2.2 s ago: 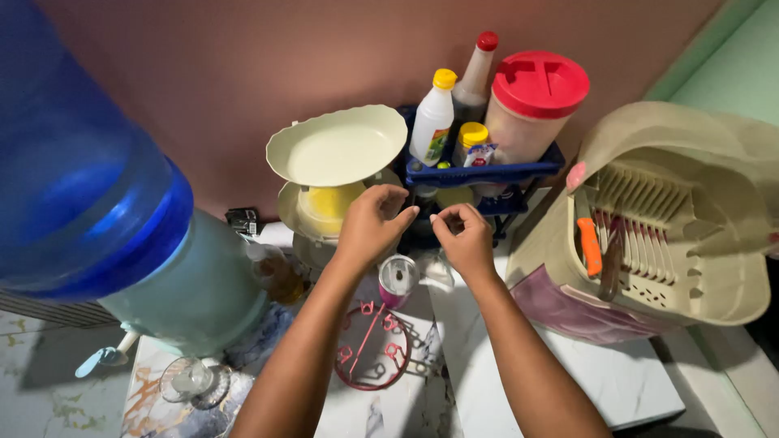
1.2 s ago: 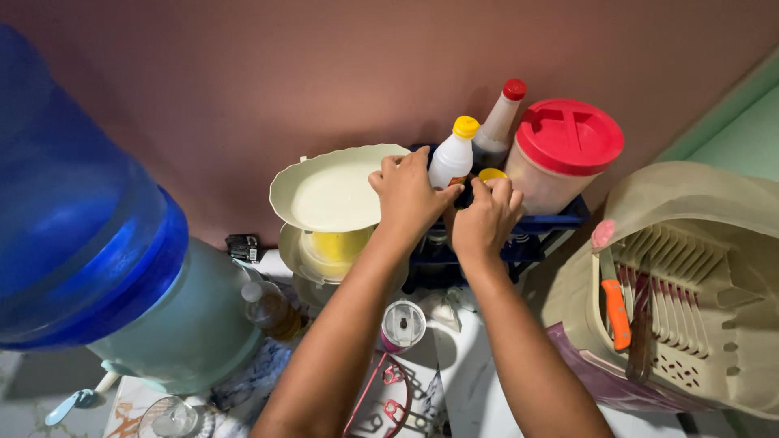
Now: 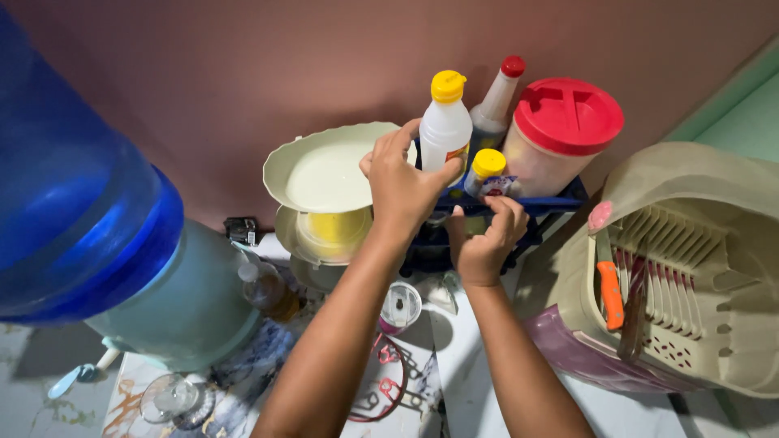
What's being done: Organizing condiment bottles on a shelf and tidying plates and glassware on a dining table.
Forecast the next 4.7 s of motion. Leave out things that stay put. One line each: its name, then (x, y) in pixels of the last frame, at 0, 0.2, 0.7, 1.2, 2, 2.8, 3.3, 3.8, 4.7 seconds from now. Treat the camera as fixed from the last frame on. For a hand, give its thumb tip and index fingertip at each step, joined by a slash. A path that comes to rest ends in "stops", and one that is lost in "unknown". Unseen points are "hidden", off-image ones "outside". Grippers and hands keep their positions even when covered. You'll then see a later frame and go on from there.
white bottle with yellow cap: (444, 134) (443, 162) (437, 262) (429, 312) (398, 375) (322, 408) outside outside outside
left hand: (455, 163)/(422, 125) (454, 194)/(420, 158) (451, 290)/(419, 254) (444, 349)/(413, 304) (404, 404)/(386, 360) (324, 421)/(330, 389) outside outside outside
right hand: (456, 208)/(486, 199) (443, 230)/(481, 218) (408, 304)/(454, 267) (407, 345)/(443, 315) (387, 423)/(410, 386) outside/(353, 427) outside outside outside

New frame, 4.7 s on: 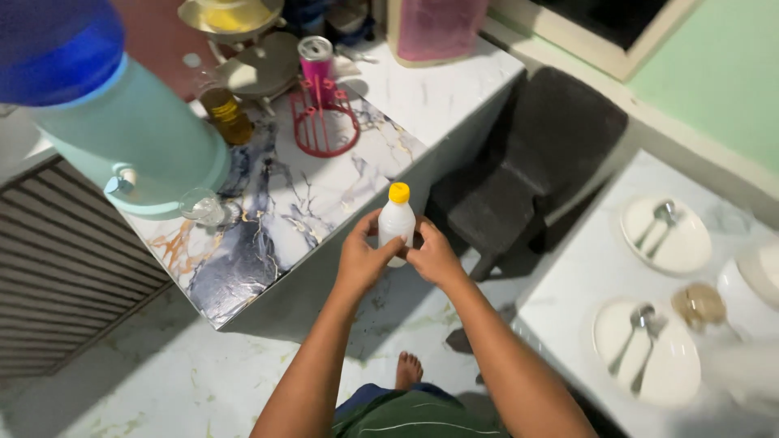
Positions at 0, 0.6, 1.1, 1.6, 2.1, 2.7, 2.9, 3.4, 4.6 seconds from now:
white bottle with yellow cap: (396, 223) (458, 291) (599, 371) outside outside (740, 392) (748, 384) outside (772, 377)
white lidded pitcher: (745, 375) (745, 375) (745, 375) (745, 375) (745, 375) (745, 375) (745, 375) (776, 360) (764, 357)
left hand: (401, 240)/(384, 212) (466, 319)/(449, 279) (617, 410)/(585, 354) outside outside/(756, 430) (766, 426)/(737, 372) (771, 417)/(730, 360) outside/(763, 366) outside/(751, 354)
right hand: (394, 248)/(400, 218) (454, 318)/(461, 291) (589, 399)/(599, 370) outside outside/(765, 429) (734, 423)/(765, 411) (763, 418)/outside outside outside

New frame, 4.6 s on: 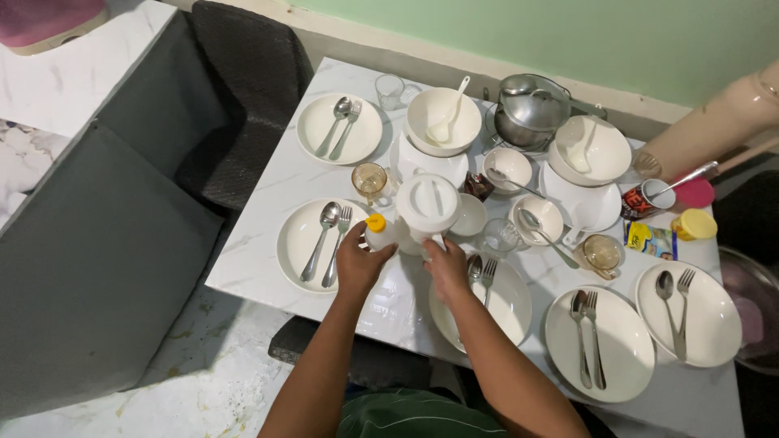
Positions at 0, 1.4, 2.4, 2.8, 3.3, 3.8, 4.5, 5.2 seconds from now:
white bottle with yellow cap: (379, 235) (364, 210) (317, 183) (322, 173) (327, 169) (335, 175) (325, 168) (325, 168)
left hand: (396, 247)/(366, 223) (381, 219)/(352, 195) (318, 191)/(296, 164) (328, 175)/(304, 155) (331, 171)/(312, 151) (338, 185)/(315, 168) (387, 210)/(383, 204) (403, 205)/(393, 192)
right hand: (426, 240)/(425, 238) (434, 223)/(453, 210) (309, 185)/(323, 169) (340, 190)/(353, 186) (344, 198)/(359, 190) (345, 204)/(362, 191) (393, 233)/(393, 225) (433, 239)/(445, 227)

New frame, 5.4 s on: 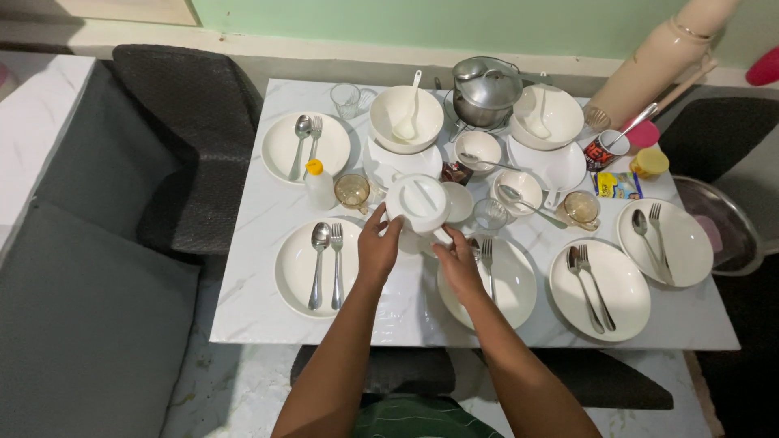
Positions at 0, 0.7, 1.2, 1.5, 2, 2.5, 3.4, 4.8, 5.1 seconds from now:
white lidded pitcher: (416, 212) (381, 236) (381, 236) (381, 236) (381, 236) (381, 236) hidden hidden hidden
left hand: (401, 219)/(384, 203) (327, 286)/(317, 270) (240, 400)/(231, 381) outside outside outside outside outside outside
right hand: (433, 245)/(440, 226) (378, 288)/(385, 284) (296, 361)/(303, 359) (242, 406)/(251, 402) outside outside outside outside outside

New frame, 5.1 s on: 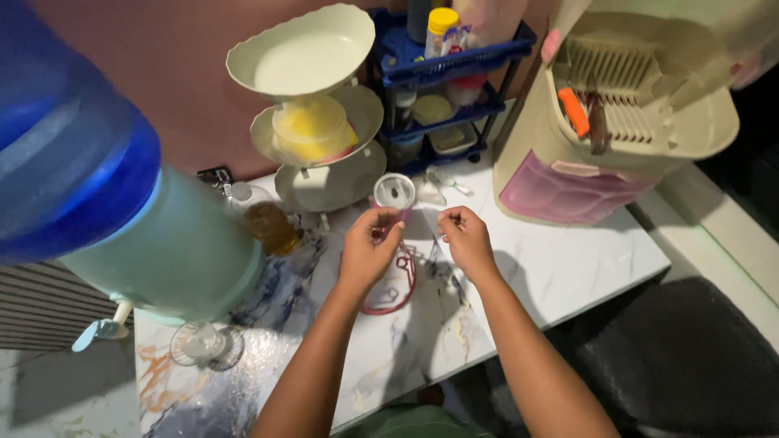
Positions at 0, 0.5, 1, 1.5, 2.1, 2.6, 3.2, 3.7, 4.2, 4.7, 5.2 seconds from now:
dark sauce bottle with red cap: (421, 17) (421, 17) (421, 17) (421, 17) (421, 17) (421, 17) (425, 4) (415, 3) outside (378, 8) (404, 89)
left hand: (401, 226)/(397, 215) (417, 178)/(410, 163) (417, 148)/(410, 136) (428, 101)/(421, 91) (433, 27)/(403, 4) (441, 12)/outside (441, 5)/outside outside outside outside (427, 83)/(407, 71)
right hand: (441, 219)/(440, 217) (447, 156)/(447, 156) (433, 124)/(434, 128) (440, 74)/(443, 77) (446, 27)/(455, 42) (443, 24)/(453, 44) (441, 24)/(452, 42) (440, 25)/(452, 43) (438, 26)/(451, 40) (435, 27)/(445, 44) (436, 104)/(421, 76)

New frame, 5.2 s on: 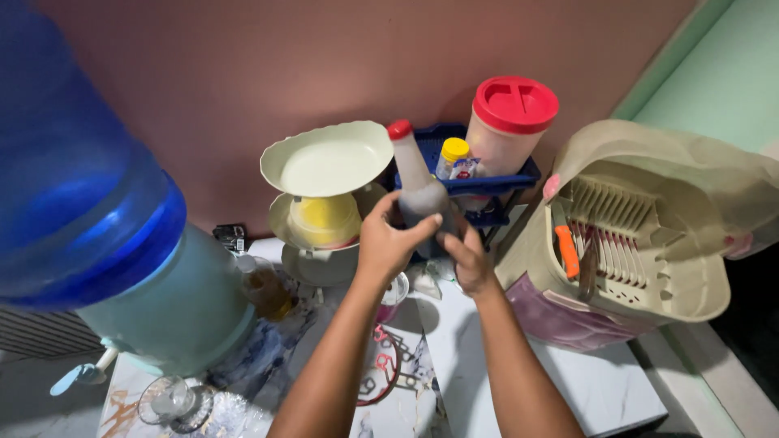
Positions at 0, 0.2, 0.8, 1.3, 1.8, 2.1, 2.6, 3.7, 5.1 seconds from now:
dark sauce bottle with red cap: (421, 197) (430, 237) (432, 352) outside outside outside outside hidden hidden
left hand: (436, 218)/(420, 198) (437, 265)/(427, 230) (447, 358)/(423, 328) outside outside outside outside unknown
right hand: (444, 236)/(435, 202) (440, 281)/(437, 253) (407, 385)/(444, 365) outside outside outside outside unknown

